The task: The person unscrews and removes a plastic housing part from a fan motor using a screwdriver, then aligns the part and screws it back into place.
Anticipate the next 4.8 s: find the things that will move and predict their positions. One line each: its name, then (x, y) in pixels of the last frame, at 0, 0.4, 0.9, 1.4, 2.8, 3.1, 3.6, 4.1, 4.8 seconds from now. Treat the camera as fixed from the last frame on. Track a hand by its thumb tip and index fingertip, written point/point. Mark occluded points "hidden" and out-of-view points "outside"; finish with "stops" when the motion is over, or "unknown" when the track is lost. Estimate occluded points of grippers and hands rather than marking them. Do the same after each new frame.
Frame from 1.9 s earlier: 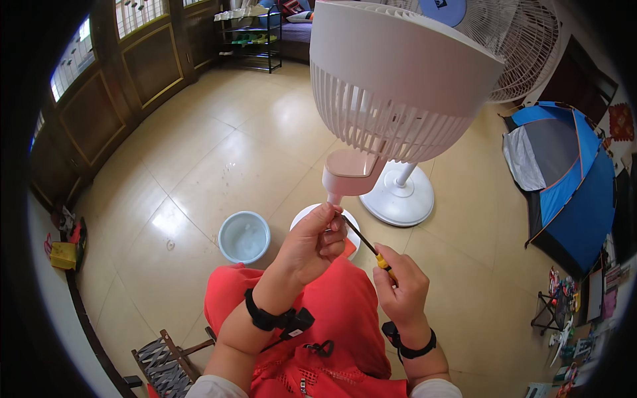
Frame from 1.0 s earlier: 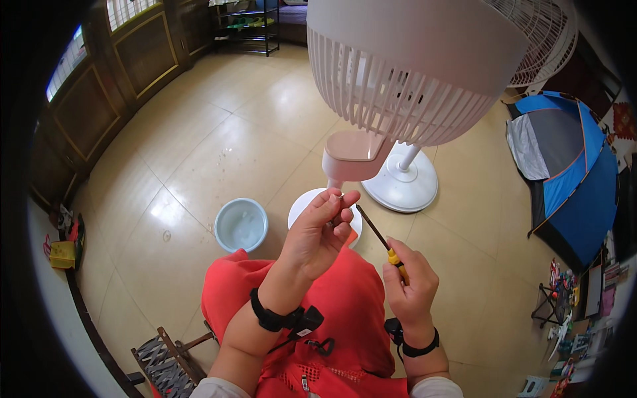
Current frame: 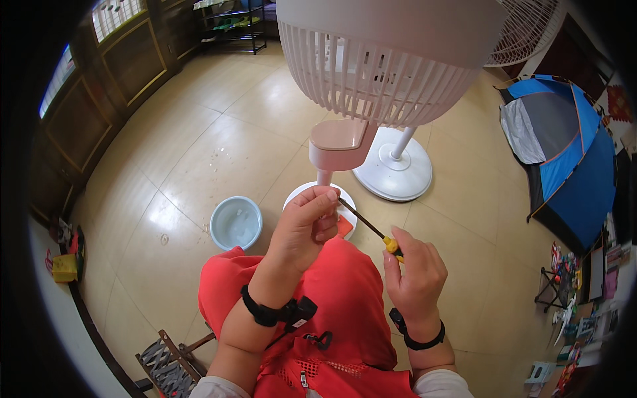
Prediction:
yellow and black screwdriver: (386, 241) (380, 243) (378, 242) (393, 229) (407, 182) (413, 174) (436, 150) (432, 129) (428, 119)
small metal screw: (337, 197) (347, 202) (361, 199) (381, 179) (384, 110) (398, 99) (437, 72) (427, 61) (422, 48)
left hand: (330, 193)/(333, 194) (342, 197)/(343, 199) (363, 204)/(362, 195) (364, 195)/(362, 180) (341, 157)/(344, 141) (354, 159)/(352, 143) (378, 158)/(369, 140) (512, 77)/(492, 8) (491, 37)/outside
right hand: (394, 252)/(396, 231) (381, 256)/(389, 242) (378, 252)/(380, 240) (393, 239)/(393, 226) (411, 201)/(411, 182) (418, 193)/(416, 174) (440, 170)/(438, 154) (435, 149)/(433, 133) (432, 139)/(430, 122)

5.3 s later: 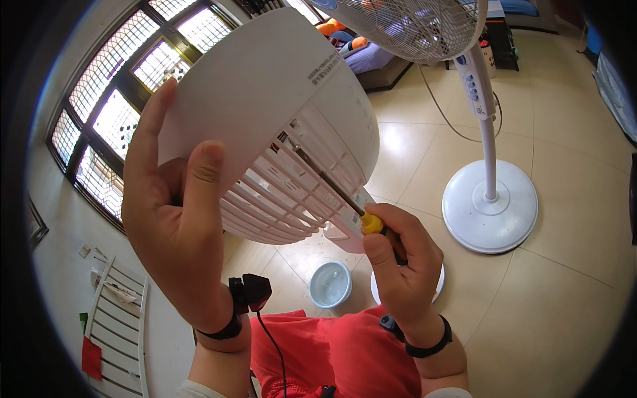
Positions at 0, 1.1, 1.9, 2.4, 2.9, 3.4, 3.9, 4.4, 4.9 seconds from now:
yellow and black screwdriver: (359, 211) (358, 203) (354, 202) (346, 199) stops
small metal screw: (291, 141) (283, 135) stops
left hand: (211, 138)/(169, 92) (216, 132)/(171, 86) (217, 138)/(172, 88) (219, 137)/(170, 89) (218, 145)/(172, 94) (218, 139)/(166, 91) (220, 145)/(169, 94) (215, 149)/(168, 94) (218, 155)/(172, 92)
right hand: (368, 236)/(374, 211) (370, 227)/(378, 204) (367, 226)/(373, 199) (364, 231)/(378, 214) (371, 230)/(375, 208) (367, 228)/(371, 207) (359, 236)/(370, 213) (360, 230)/(369, 202) (367, 223)/(366, 217)

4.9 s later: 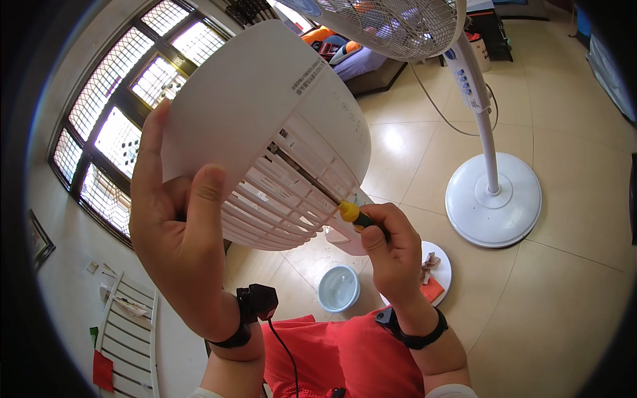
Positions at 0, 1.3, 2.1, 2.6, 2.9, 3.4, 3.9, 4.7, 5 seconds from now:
yellow and black screwdriver: (336, 201) (341, 201) (349, 198) (351, 195) (347, 195) (356, 197) stops
left hand: (210, 168)/(162, 112) (212, 174)/(172, 111) (214, 175)/(177, 106) (210, 169)/(170, 107) (207, 173)/(175, 112) (210, 171)/(175, 105) (210, 171)/(181, 107) (212, 172)/(184, 103) (212, 169)/(187, 101)
right hand: (361, 225)/(362, 219) (358, 222)/(361, 219) (375, 208)/(364, 219) (362, 221)/(373, 215) (371, 213)/(359, 211) (365, 225)/(377, 208) (374, 203)/(359, 213) (366, 216)/(369, 205) (379, 208)/(364, 227)

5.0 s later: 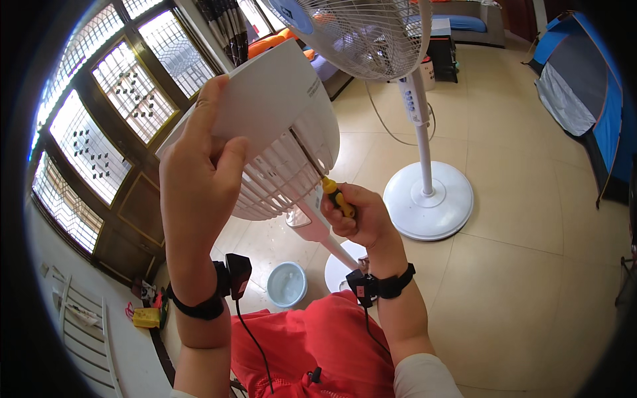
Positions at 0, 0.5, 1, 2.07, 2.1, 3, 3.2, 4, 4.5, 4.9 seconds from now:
right hand: (344, 188)/(332, 204) (329, 196)/(334, 189) (338, 189)/(323, 191) (333, 198)/(336, 190) (334, 196)/(335, 190) (330, 192)/(336, 185) (334, 188)/(332, 185) (331, 204)/(343, 192) (338, 189)/(332, 185) (340, 183)/(325, 200)

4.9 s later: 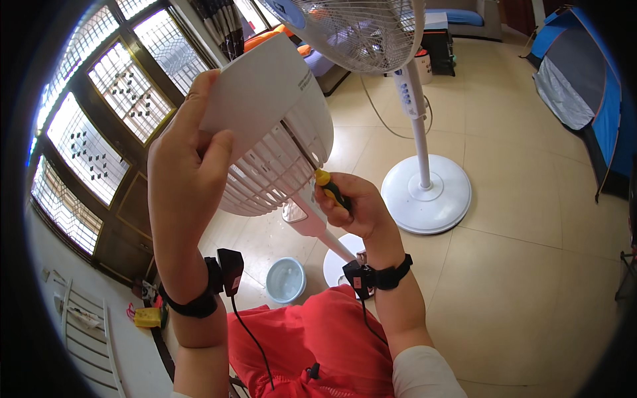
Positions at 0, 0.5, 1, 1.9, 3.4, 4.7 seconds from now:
yellow and black screwdriver: (317, 171) (319, 169) (322, 167) (299, 269) (276, 303) (272, 306)
small metal screw: hidden hidden hidden (236, 268) (232, 278) (235, 280)
small metal screw: hidden hidden hidden (235, 271) (232, 282) (236, 286)
left hand: (220, 134)/(211, 75) (223, 137)/(214, 79) (228, 133)/(218, 74) (215, 244)/(230, 240) (214, 259)/(231, 247) (215, 260)/(232, 249)
right hand: (336, 177)/(320, 195) (323, 186)/(330, 177) (340, 169)/(322, 186) (305, 285)/(307, 279) (284, 319)/(281, 311) (280, 323)/(277, 315)

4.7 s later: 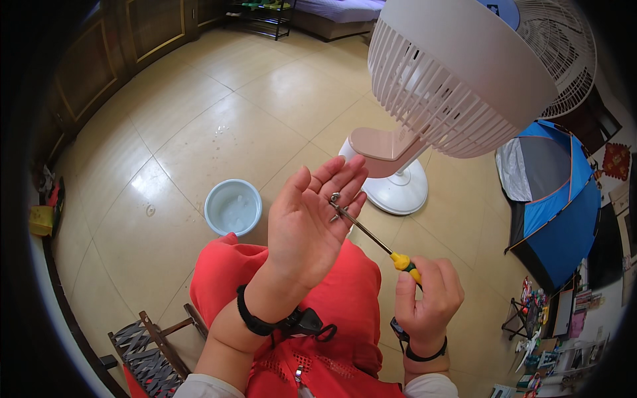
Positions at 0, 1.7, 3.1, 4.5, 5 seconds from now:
yellow and black screwdriver: (390, 253) (393, 251) (387, 213) (388, 180) (397, 195)
small metal screw: (337, 210) (337, 209) (353, 213) (372, 196) (361, 189)
left hand: (303, 166)/(342, 161) (301, 166)/(341, 158) (305, 166)/(348, 164) (362, 193)/(363, 204) (355, 187)/(348, 199)
right hand: (408, 273)/(414, 263) (409, 272)/(416, 260) (384, 234)/(393, 221) (378, 196)/(384, 194) (394, 215)/(406, 209)

